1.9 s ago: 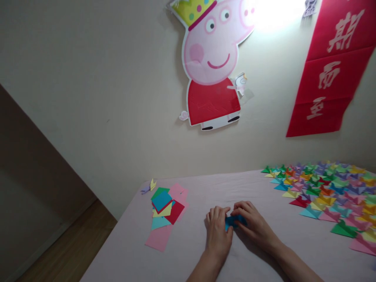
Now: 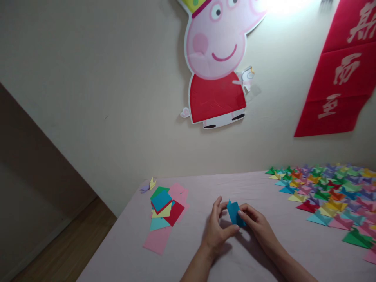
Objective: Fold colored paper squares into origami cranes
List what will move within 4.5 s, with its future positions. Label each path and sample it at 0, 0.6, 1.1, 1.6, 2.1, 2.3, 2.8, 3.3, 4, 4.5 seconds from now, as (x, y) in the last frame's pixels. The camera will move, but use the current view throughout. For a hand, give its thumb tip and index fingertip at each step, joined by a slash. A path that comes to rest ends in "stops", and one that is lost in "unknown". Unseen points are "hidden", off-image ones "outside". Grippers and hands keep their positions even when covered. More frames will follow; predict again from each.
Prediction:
blue origami paper square: (235, 213) (229, 213) (226, 211) (225, 219) (229, 218) (231, 220) (230, 220) (229, 220) (227, 208) (232, 213)
left hand: (238, 228)/(222, 198) (228, 212)/(224, 206) (230, 215)/(219, 199) (226, 212)/(222, 202) (231, 215)/(231, 214) (228, 215)/(230, 217) (227, 213)/(228, 217) (226, 212)/(227, 216) (227, 213)/(228, 220) (223, 217)/(231, 217)
right hand: (237, 211)/(237, 217) (239, 211)/(239, 208) (236, 214)/(232, 212) (234, 218)/(231, 220) (235, 215)/(235, 218) (234, 216)/(236, 219) (234, 216)/(234, 218) (234, 215)/(235, 220) (233, 220)/(229, 218) (236, 217)/(229, 212)

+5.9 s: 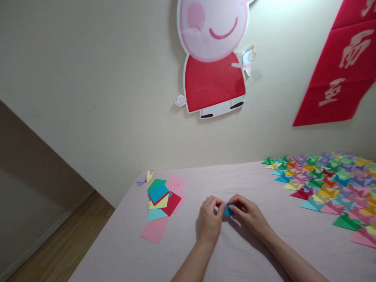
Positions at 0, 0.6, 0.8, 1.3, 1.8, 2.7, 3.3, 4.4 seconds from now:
left hand: (224, 203)/(224, 209) (228, 205)/(229, 209) (230, 207)/(230, 212) (230, 208)/(229, 215) (228, 215)/(230, 212) (233, 231)/(233, 219) (230, 231)/(232, 213) (232, 232)/(233, 219)
right hand: (229, 206)/(229, 207) (228, 205)/(229, 206) (230, 203)/(231, 207) (230, 200)/(232, 206) (230, 203)/(232, 208) (233, 202)/(231, 200) (242, 217)/(234, 209) (233, 208)/(234, 213)

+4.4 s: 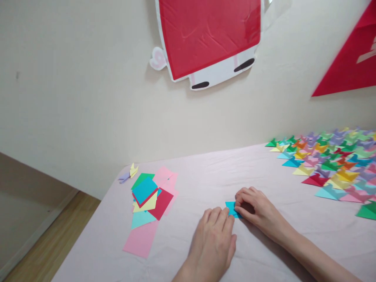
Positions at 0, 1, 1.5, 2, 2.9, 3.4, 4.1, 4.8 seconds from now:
blue origami paper square: (233, 209) (232, 208) (232, 208) (233, 207) (235, 213) (229, 219) stops
left hand: (236, 236)/(236, 219) (240, 236)/(237, 214) (239, 235)/(237, 215) (239, 233)/(238, 214) (251, 247)/(241, 219) (229, 223)/(235, 217) (227, 228)/(232, 222) (224, 227)/(230, 226)
right hand: (236, 205)/(238, 211) (240, 206)/(238, 206) (238, 204)/(240, 210) (239, 208)/(236, 205) (250, 214)/(241, 218) (240, 207)/(234, 212) (236, 213)/(231, 219) (236, 217)/(231, 220)

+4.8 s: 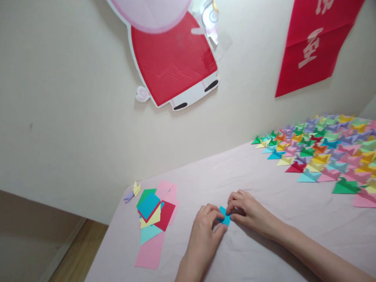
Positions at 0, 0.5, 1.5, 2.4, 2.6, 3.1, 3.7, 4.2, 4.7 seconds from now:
left hand: (223, 225)/(227, 224) (223, 226)/(228, 223) (221, 219)/(224, 222) (217, 217)/(222, 217) (217, 216)/(222, 216) (218, 216)/(223, 215) (218, 219)/(223, 214) (217, 222)/(223, 217) (214, 222)/(220, 215)

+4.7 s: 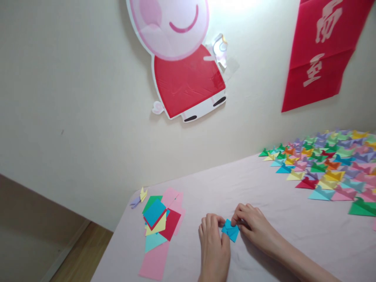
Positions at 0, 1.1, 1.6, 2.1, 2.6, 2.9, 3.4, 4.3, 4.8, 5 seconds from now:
blue origami paper square: (231, 230) (229, 223) (230, 225) (230, 226) (230, 226) (229, 226) (229, 225) (231, 226) (228, 223) (229, 219)
left hand: (220, 235)/(227, 227) (222, 230)/(227, 222) (228, 251)/(236, 235) (230, 251)/(235, 239) (232, 253)/(236, 233) (233, 254)/(236, 234) (236, 254)/(235, 233) (236, 259)/(234, 236) (238, 257)/(234, 234) (233, 246)/(237, 218)
right hand: (243, 225)/(233, 227) (238, 224)/(234, 229) (237, 228)/(236, 234) (234, 222)/(235, 228) (233, 222)/(236, 227) (233, 223)/(235, 227) (233, 222)/(235, 226) (238, 225)/(232, 221) (244, 217)/(235, 216) (242, 214)/(237, 214)

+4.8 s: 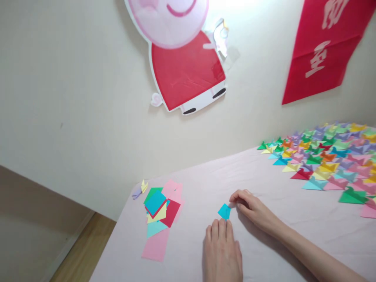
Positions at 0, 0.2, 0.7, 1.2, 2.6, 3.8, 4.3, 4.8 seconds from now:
left hand: (233, 241)/(230, 221) (229, 232)/(234, 207) (224, 223)/(225, 211) (224, 221)/(228, 222) (216, 217)/(222, 217) stops
right hand: (240, 206)/(231, 205) (238, 203)/(234, 203) (235, 211)/(230, 213) (234, 212)/(229, 217) (227, 210)/(228, 212) (230, 210)/(226, 210) (230, 211)/(225, 210) (234, 208)/(225, 208)

